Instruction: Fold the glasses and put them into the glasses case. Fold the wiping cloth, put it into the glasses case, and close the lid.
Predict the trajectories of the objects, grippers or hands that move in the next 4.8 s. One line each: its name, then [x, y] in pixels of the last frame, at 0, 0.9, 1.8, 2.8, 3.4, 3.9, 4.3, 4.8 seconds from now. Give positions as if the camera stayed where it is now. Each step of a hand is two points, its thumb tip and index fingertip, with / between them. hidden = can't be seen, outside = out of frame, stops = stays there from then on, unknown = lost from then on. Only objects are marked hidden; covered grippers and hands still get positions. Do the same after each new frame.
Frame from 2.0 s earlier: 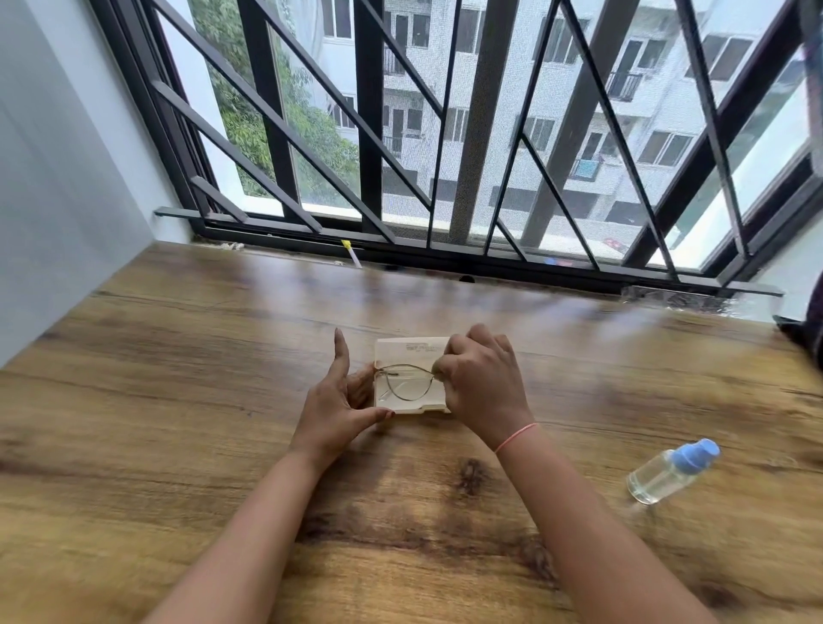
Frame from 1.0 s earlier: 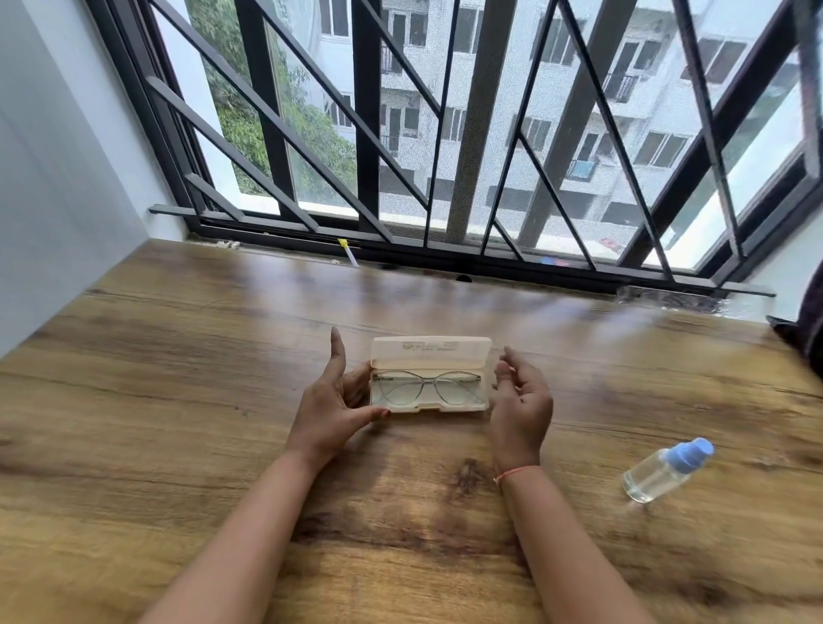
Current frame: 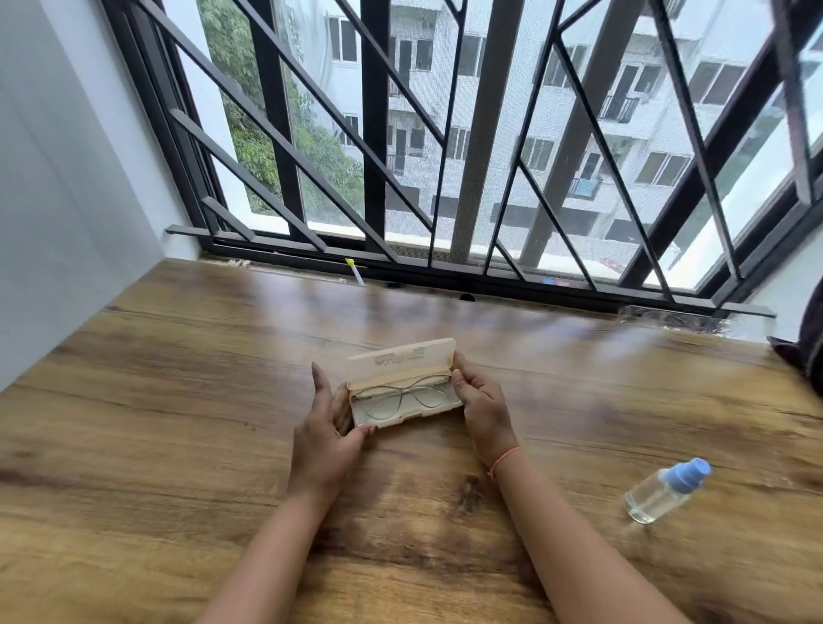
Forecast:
thin-framed eyeglasses: [405, 398] [336, 398] [326, 394] stops
translucent cream glasses case: [404, 386] [324, 386] [294, 393] stops
pale green wiping cloth: hidden hidden hidden [620, 597] [495, 405] [512, 353] [536, 335] [551, 385]
left hand: [370, 434]/[313, 365] [334, 453]/[248, 423] [328, 452]/[250, 427] [460, 539]/[426, 464] [459, 377]/[487, 380] [472, 274]/[487, 268] [458, 210]/[481, 237] [477, 395]/[444, 337]
right hand: [451, 375]/[450, 355] [365, 342]/[351, 335] [401, 361]/[393, 349] [622, 573]/[624, 571] [528, 373]/[516, 378] [566, 332]/[580, 327] [624, 237]/[628, 225] [624, 350]/[623, 326]

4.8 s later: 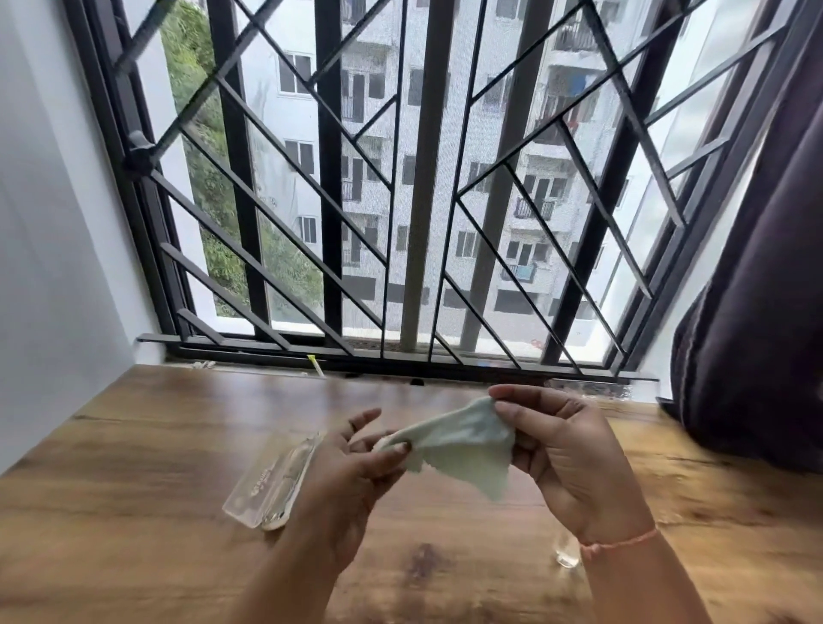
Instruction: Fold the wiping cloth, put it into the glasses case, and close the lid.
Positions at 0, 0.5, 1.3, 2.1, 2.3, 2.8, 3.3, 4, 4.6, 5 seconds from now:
pale green wiping cloth: [458, 444] [452, 424] [448, 459] [457, 442] [454, 453] [452, 448] [451, 470] [453, 470] [457, 467] [456, 457]
left hand: [411, 457]/[388, 417] [398, 414]/[404, 396] [401, 428]/[402, 400] [387, 409]/[392, 377] [392, 411]/[387, 382] [390, 408]/[380, 377] [446, 431]/[437, 382] [442, 424]/[436, 379] [440, 475]/[424, 408] [435, 459]/[413, 391]
right hand: [494, 414]/[489, 399] [516, 404]/[506, 390] [502, 459]/[502, 427] [511, 431]/[512, 423] [508, 433]/[509, 421] [507, 433]/[504, 421] [455, 433]/[470, 372] [457, 438]/[470, 379] [476, 440]/[477, 405] [460, 470]/[481, 397]

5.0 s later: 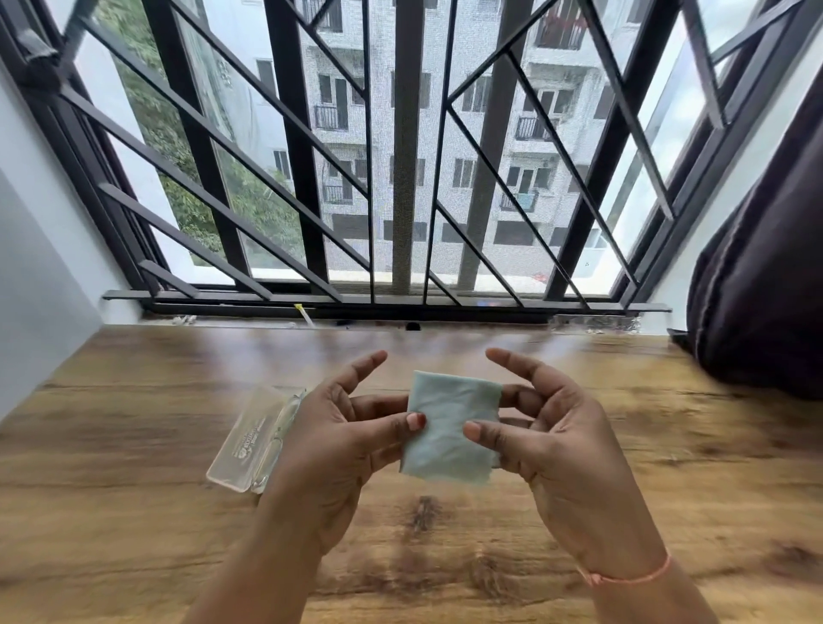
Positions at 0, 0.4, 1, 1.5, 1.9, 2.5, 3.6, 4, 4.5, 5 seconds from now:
thin-framed eyeglasses: [276, 441] [276, 441] [276, 441] [276, 441] [276, 441] [276, 441] [358, 435] [404, 430] stops
translucent cream glasses case: [259, 440] [259, 440] [259, 440] [259, 440] [259, 440] [259, 440] [358, 432] [409, 434] stops
pale green wiping cloth: [451, 427] [460, 442] [450, 426] [439, 427] [425, 436] [429, 447] [430, 435] [409, 428] stops
left hand: [425, 435]/[398, 348] [423, 428]/[418, 358] [420, 421]/[411, 354] [407, 432]/[413, 419] [403, 441]/[406, 436] [338, 438]/[341, 434] [317, 414]/[314, 400] [374, 409]/[380, 390] stops
right hand: [455, 448]/[480, 353] [484, 437]/[486, 357] [461, 429]/[476, 370] [462, 436]/[459, 420] [447, 433]/[440, 427] [434, 457]/[439, 439] [437, 443]/[442, 426] [411, 432]/[418, 418] [422, 418]/[430, 410] [471, 409]/[483, 402]

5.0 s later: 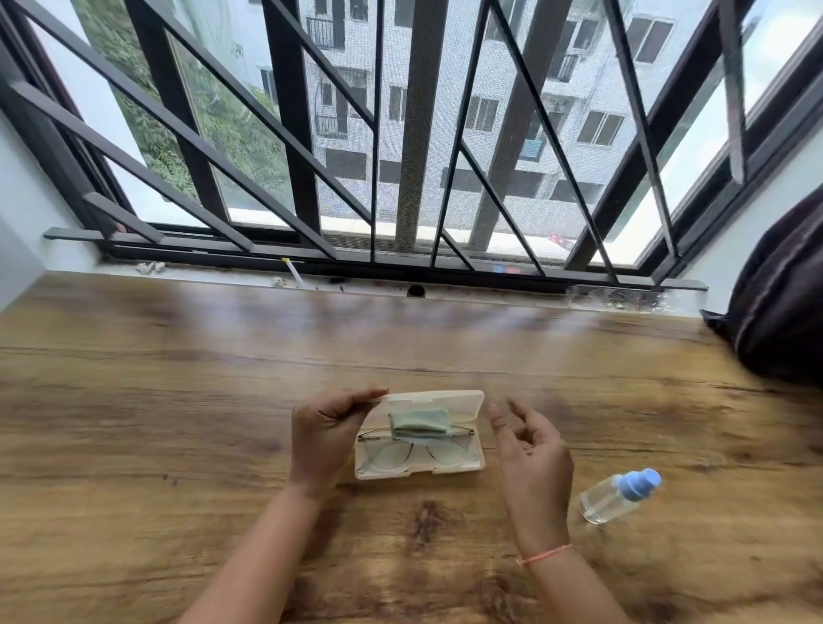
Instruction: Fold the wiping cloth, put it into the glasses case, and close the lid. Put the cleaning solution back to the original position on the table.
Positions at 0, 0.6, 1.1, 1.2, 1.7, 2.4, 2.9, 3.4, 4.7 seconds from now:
translucent cream glasses case: [419, 435] [424, 441] [430, 446] [428, 447] [426, 447] [236, 421] [213, 431] [207, 447] [207, 447]
clear spray bottle with blue cap: [619, 495] [619, 495] [619, 495] [619, 495] [619, 495] [619, 495] [619, 495] [619, 495] [283, 303]
left hand: [378, 400]/[380, 382] [380, 434]/[391, 415] [377, 463]/[388, 426] [377, 463]/[382, 423] [384, 457]/[367, 423] [268, 461]/[250, 479] [240, 469]/[223, 485] [583, 539]/[557, 451] [288, 333]/[302, 319]
right hand: [491, 408]/[503, 397] [478, 433]/[482, 433] [475, 465]/[481, 448] [475, 465]/[483, 447] [481, 473]/[483, 455] [287, 376]/[291, 357] [278, 378]/[291, 353] [714, 506]/[723, 443] [301, 336]/[285, 330]

